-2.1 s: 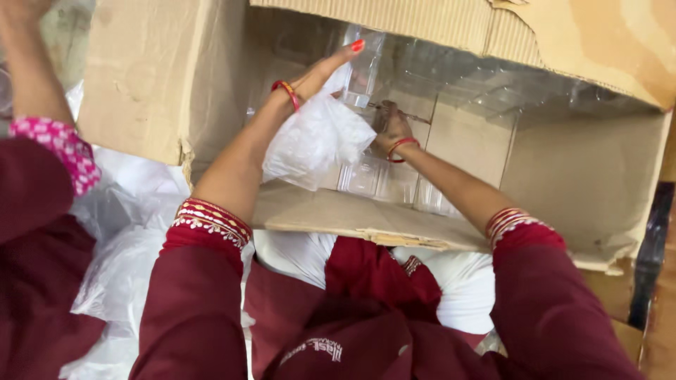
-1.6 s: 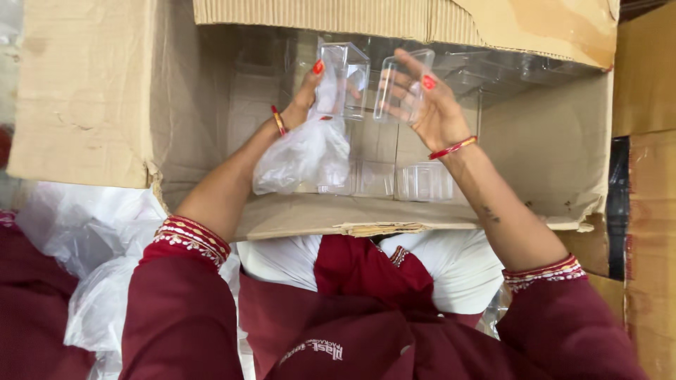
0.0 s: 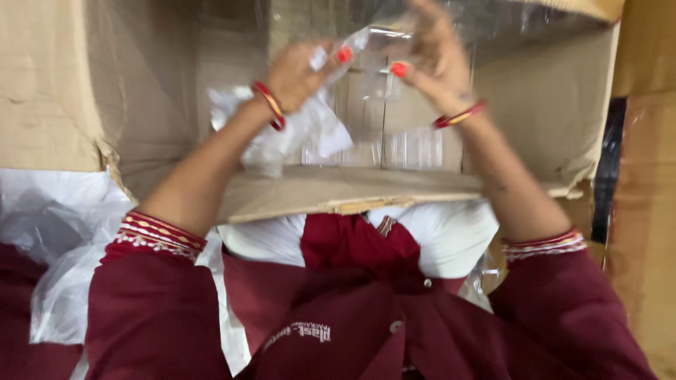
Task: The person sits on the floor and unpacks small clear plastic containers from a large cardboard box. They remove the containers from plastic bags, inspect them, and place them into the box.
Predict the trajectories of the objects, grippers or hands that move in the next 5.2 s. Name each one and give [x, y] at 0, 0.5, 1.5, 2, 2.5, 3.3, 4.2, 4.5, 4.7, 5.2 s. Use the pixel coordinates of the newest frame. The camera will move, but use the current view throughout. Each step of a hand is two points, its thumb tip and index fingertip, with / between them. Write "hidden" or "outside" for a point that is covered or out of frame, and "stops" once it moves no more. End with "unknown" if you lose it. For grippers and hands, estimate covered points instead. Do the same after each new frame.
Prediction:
crumpled translucent plastic bag: [290, 127] [283, 117] [269, 99] [298, 130] [350, 257] [344, 281] [244, 137] [166, 77] [174, 99] [240, 101]
clear plastic container: [364, 58] [345, 50] [308, 34] [332, 31] [379, 188] [393, 218] hidden hidden hidden [265, 5]
clear plastic lid: [391, 58] [426, 150] hidden hidden hidden hidden hidden hidden hidden hidden
clear plastic lid: [361, 146] [361, 146] [358, 143] [439, 47] [456, 226] [434, 232] [458, 121] hidden hidden hidden
right hand: [394, 76]/[406, 13] [407, 157]/[399, 100] [354, 140]/[343, 118] [417, 77]/[428, 63] [469, 248]/[463, 147] [451, 237]/[429, 171] [448, 148]/[466, 87] [431, 136]/[428, 82] [346, 69]/[351, 46] [291, 37]/[284, 40]

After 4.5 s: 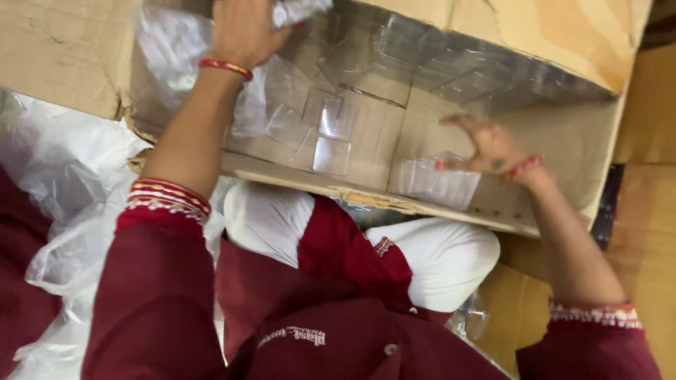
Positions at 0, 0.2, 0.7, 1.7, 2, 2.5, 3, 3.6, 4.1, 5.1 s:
crumpled translucent plastic bag: [206, 69] [208, 90] [266, 103] [308, 157] [328, 251] [339, 293] [344, 296] [349, 286] [349, 299] [357, 283]
clear plastic container: hidden hidden [308, 25] [330, 79] [367, 197] [377, 229] [403, 247] [406, 243] [407, 235] [398, 237]
clear plastic lid: hidden hidden [320, 64] [447, 121] [440, 232] [438, 264] [421, 265] [419, 253] [420, 244] [422, 251]
left hand: [290, 27]/[271, 6] [286, 51]/[269, 34] [327, 37]/[292, 30] [295, 79]/[348, 78] [342, 213]/[380, 183] [367, 253]/[375, 207] [401, 266]/[393, 216] [398, 245]/[373, 213] [408, 227]/[372, 244] [406, 255]/[400, 216]
right hand: [436, 167]/[441, 118] [368, 93]/[376, 75] [325, 56]/[318, 58] [477, 139]/[442, 68] [478, 259]/[439, 149] [469, 289]/[436, 189] [434, 287]/[432, 199] [428, 278]/[431, 203] [442, 270]/[437, 198] [446, 260]/[425, 202]

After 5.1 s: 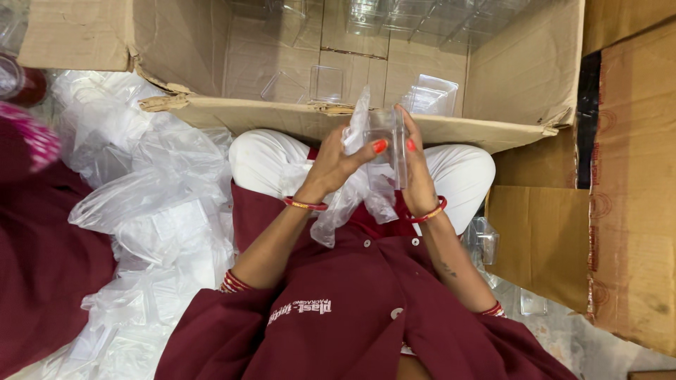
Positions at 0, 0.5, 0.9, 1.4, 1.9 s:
crumpled translucent plastic bag: [349, 190] [348, 190] [253, 80] [243, 75] [247, 73]
clear plastic container: [378, 142] [405, 143] [352, 103] [288, 54] [226, 6]
clear plastic lid: [399, 148] [426, 151] [437, 84] [437, 69] [437, 69]
left hand: [384, 150]/[379, 127] [408, 153]/[394, 95] outside [223, 7]/[215, 2] [237, 14]/[218, 8]
right hand: [419, 146]/[401, 113] [443, 127]/[422, 102] [457, 76]/[455, 61] [319, 74]/[316, 55] [323, 89]/[317, 74]

